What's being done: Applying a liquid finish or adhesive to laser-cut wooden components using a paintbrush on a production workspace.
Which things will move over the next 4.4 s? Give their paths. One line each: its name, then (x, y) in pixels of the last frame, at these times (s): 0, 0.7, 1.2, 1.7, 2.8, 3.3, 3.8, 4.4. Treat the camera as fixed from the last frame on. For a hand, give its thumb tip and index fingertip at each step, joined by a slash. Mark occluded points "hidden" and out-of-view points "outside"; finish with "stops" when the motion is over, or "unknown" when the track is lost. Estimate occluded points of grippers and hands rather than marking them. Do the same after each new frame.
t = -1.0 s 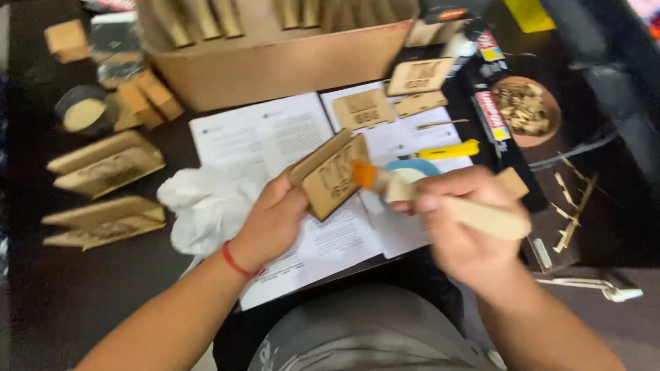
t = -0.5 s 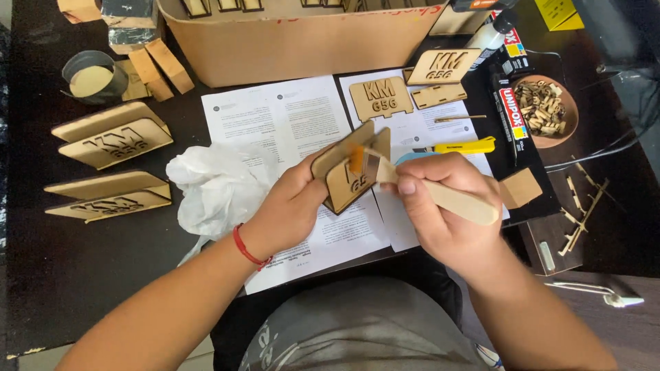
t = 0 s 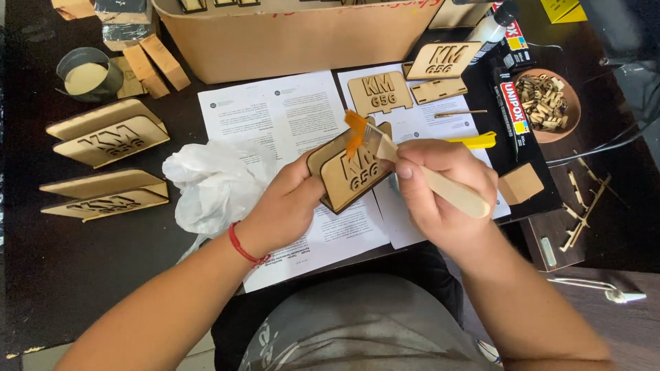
wooden-handled paintbrush: (416, 169) (439, 190) (463, 111) (452, 146) (398, 206) (423, 201) (421, 199) (395, 221)
left hand: (329, 175)/(355, 157) (325, 168)/(351, 147) (325, 175)/(352, 146) (326, 178)/(346, 161) (321, 174)/(340, 167) (321, 171)/(343, 149) (324, 170)/(343, 156) (319, 163)/(340, 143)
right hand: (405, 165)/(409, 156) (419, 179)/(413, 186) (431, 103)/(423, 115) (417, 142)/(414, 148) (389, 202)/(391, 204) (405, 194)/(407, 198) (398, 202)/(409, 190) (378, 232)/(376, 215)

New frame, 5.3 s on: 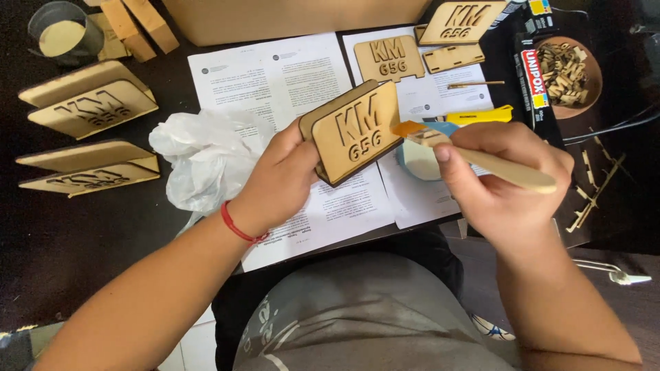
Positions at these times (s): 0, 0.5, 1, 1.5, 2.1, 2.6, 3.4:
wooden KM 656 napkin holder: (353, 133) (355, 136) (350, 130) (344, 133) (350, 130) (352, 131) (355, 146)
wooden-handled paintbrush: (472, 158) (424, 189) (442, 170) (438, 173) (424, 190) (462, 153) (492, 186)
left hand: (327, 139)/(348, 118) (326, 141)/(350, 123) (321, 139)/(345, 116) (320, 160)/(338, 127) (324, 138)/(344, 111) (325, 137)/(344, 111) (316, 157)/(347, 126)
right hand: (440, 145)/(456, 144) (408, 186)/(415, 176) (419, 173)/(424, 164) (420, 183)/(425, 176) (409, 186)/(410, 174) (436, 156)/(442, 145) (458, 196)/(455, 180)

